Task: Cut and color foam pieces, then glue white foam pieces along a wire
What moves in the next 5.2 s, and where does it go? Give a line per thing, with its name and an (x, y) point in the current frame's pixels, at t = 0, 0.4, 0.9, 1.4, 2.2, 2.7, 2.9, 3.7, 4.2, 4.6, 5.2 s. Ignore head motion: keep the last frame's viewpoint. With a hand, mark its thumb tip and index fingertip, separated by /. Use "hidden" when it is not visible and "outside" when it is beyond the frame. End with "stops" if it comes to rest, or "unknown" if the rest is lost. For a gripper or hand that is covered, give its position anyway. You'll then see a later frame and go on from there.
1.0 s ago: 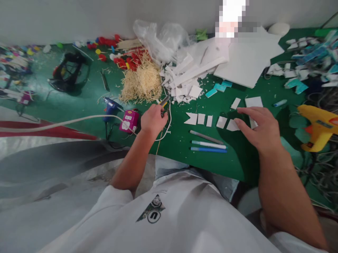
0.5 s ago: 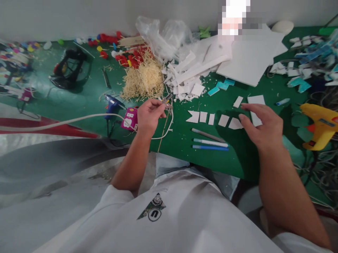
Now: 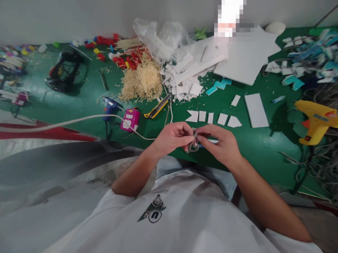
thin gray wire: (194, 142) (174, 135) (144, 81) (182, 121) (196, 131) (205, 126) (201, 136) (207, 122) (205, 115) (207, 116) (207, 117)
left hand: (200, 142)/(190, 139) (169, 137)/(170, 131) (116, 70)/(111, 65) (187, 113)/(185, 109) (173, 131)/(171, 134) (176, 123)/(170, 129) (175, 133)/(169, 135) (175, 117)/(173, 120) (175, 110)/(172, 113) (177, 112)/(175, 115) (178, 112)/(176, 113)
right hand: (196, 136)/(192, 135) (183, 129)/(182, 133) (162, 136)/(159, 127) (181, 130)/(183, 118) (227, 127)/(220, 131) (237, 128)/(234, 128) (233, 138)/(227, 138) (244, 129)/(236, 125) (235, 120)/(231, 121) (235, 119)/(234, 122) (234, 120)/(234, 123)

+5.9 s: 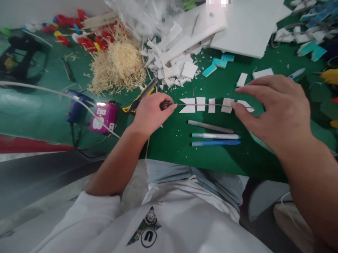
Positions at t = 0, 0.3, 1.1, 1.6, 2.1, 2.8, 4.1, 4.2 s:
thin gray wire: (205, 105) (201, 105) (212, 106) (213, 104) (215, 103) (211, 104) stops
right hand: (231, 102)/(232, 95) (208, 86)/(205, 79) (239, 108)/(253, 114) (250, 110)/(251, 115) (256, 104)/(250, 104) (248, 109)/(243, 109) (255, 103)/(259, 81) (245, 107)/(246, 85)

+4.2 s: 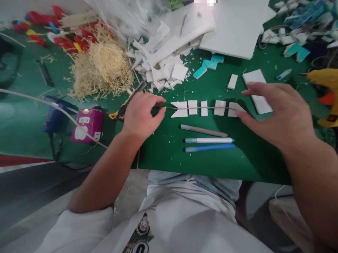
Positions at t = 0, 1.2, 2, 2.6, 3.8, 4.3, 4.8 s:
yellow utility knife: (127, 103) (127, 103) (127, 103) (127, 103) (134, 99) (128, 95) (160, 116)
thin gray wire: (204, 108) (203, 108) (204, 108) (205, 106) (192, 103) (193, 104) (198, 100)
left hand: (162, 107)/(165, 105) (172, 105)/(174, 109) (175, 105)/(175, 110) (174, 103)/(176, 108) (136, 105)/(131, 102) (131, 105)/(123, 98) (164, 131)/(167, 115)
right hand: (238, 109)/(238, 87) (228, 104)/(226, 76) (227, 106)/(227, 77) (227, 106)/(221, 84) (204, 97)/(205, 101) (205, 97)/(204, 103) (208, 95)/(206, 99)

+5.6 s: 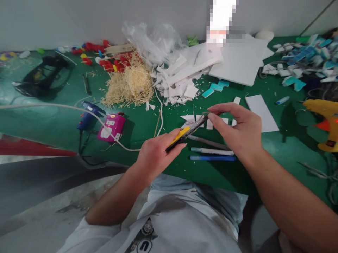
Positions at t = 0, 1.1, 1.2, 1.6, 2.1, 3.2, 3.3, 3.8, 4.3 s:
yellow utility knife: (184, 134) (184, 135) (184, 135) (182, 135) (194, 121) (199, 109) (173, 86) (184, 89) (181, 93)
thin gray wire: (206, 114) (204, 117) (204, 117) (205, 118) (218, 110) (221, 107) (236, 110) (237, 105) (234, 107)
left hand: (183, 142)/(181, 129) (184, 144)/(185, 131) (184, 144)/(186, 131) (183, 142)/(183, 134) (185, 130)/(183, 121) (188, 114)/(188, 99) (174, 97)/(172, 90) (182, 99)/(183, 90) (182, 101)/(178, 105)
right hand: (208, 114)/(206, 112) (199, 116)/(196, 119) (198, 117)/(198, 119) (198, 118)/(204, 120) (214, 105)/(219, 110) (219, 101)/(229, 110) (230, 94)/(239, 104) (238, 88)/(243, 100) (231, 93)/(237, 104)

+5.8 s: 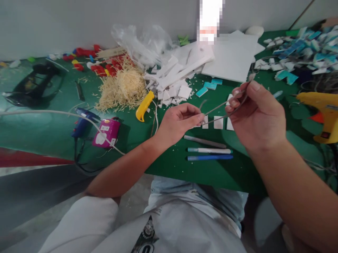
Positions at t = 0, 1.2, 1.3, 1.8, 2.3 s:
thin gray wire: (221, 106) (247, 114) (248, 114) (260, 108) (246, 109)
short gray wire offcut: (215, 120) (228, 123) (227, 124) (179, 119) (154, 106)
left hand: (213, 118)/(200, 119) (214, 128)/(216, 130) (215, 129)/(218, 131) (158, 109)/(159, 118) (209, 125)/(202, 118)
right hand: (245, 83)/(243, 91) (315, 47)/(302, 82) (321, 48)/(315, 74) outside (307, 76)/(300, 77)

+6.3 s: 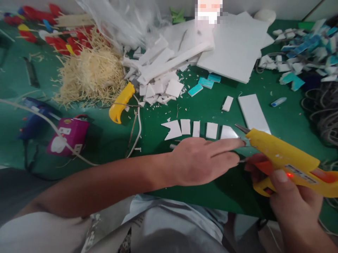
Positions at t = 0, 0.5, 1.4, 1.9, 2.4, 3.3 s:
thin gray wire: (242, 161) (256, 175) (225, 124) stops
yellow hot glue gun: (286, 160) (288, 156) (268, 162) stops
left hand: (233, 156)/(231, 159) (247, 172)/(243, 175) (214, 121)/(209, 132) (212, 121)/(207, 132) (214, 121)/(208, 131) (217, 120)/(210, 131)
right hand: (268, 164)/(252, 161) (267, 158)/(254, 158) (252, 161)/(247, 165) (252, 161)/(249, 167) (251, 159)/(253, 174) (250, 167)/(243, 163)

